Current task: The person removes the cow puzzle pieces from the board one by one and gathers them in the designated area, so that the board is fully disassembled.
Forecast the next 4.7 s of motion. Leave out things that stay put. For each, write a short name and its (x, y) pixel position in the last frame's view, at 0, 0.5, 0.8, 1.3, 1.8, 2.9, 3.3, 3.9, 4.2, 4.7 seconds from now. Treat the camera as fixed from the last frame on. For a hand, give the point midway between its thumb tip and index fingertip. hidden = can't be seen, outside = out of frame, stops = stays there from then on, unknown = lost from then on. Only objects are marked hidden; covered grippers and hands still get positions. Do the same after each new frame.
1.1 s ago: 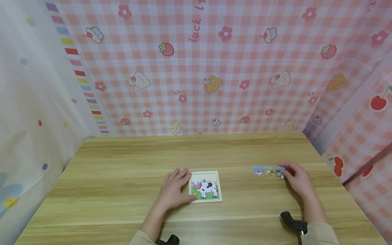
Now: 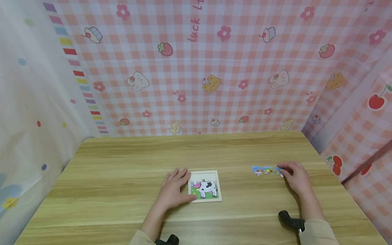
right hand: (276, 166) (278, 162) (274, 160) (253, 164) (230, 171) (197, 181) stops

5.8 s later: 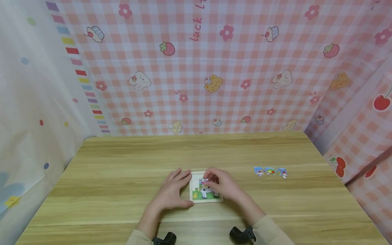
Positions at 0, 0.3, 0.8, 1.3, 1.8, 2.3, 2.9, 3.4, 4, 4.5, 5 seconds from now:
pink cow head puzzle piece: (205, 182) (215, 181) (231, 181) (249, 182) (264, 182) stops
right hand: (203, 179) (213, 178) (228, 178) (245, 177) (259, 178) (259, 177) (258, 177) (258, 177) (259, 176) (242, 178) (224, 181)

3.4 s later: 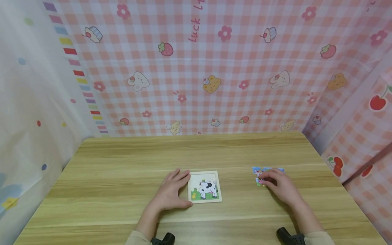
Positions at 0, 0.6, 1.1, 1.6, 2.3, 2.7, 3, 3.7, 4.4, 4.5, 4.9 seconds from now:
right hand: (256, 177) (257, 176) (241, 178) (222, 181) (209, 183) (204, 183) (201, 184) stops

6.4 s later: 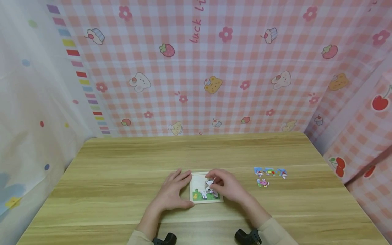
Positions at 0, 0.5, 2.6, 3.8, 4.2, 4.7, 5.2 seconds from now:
white cow body puzzle piece: (209, 184) (226, 183) (273, 185) stops
right hand: (206, 179) (223, 178) (270, 178) (267, 179) (250, 180) (226, 184) (213, 183)

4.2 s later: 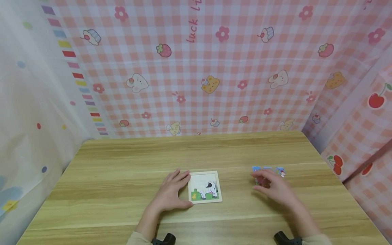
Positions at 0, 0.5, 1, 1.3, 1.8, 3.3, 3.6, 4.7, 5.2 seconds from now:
right hand: (249, 179) (225, 183) (212, 183) (209, 183) stops

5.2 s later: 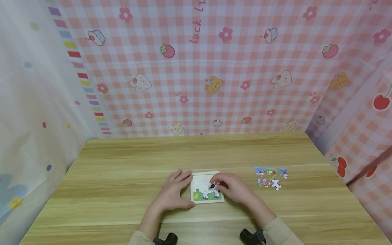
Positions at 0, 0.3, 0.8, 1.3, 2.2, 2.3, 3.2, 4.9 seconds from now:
black-spotted cow rump puzzle piece: (214, 186) (214, 186) (214, 186) (215, 184) (242, 181) (246, 182) (275, 182) (287, 183)
right hand: (211, 183) (211, 183) (211, 182) (212, 181) (239, 177) (242, 177) (271, 176) (283, 178)

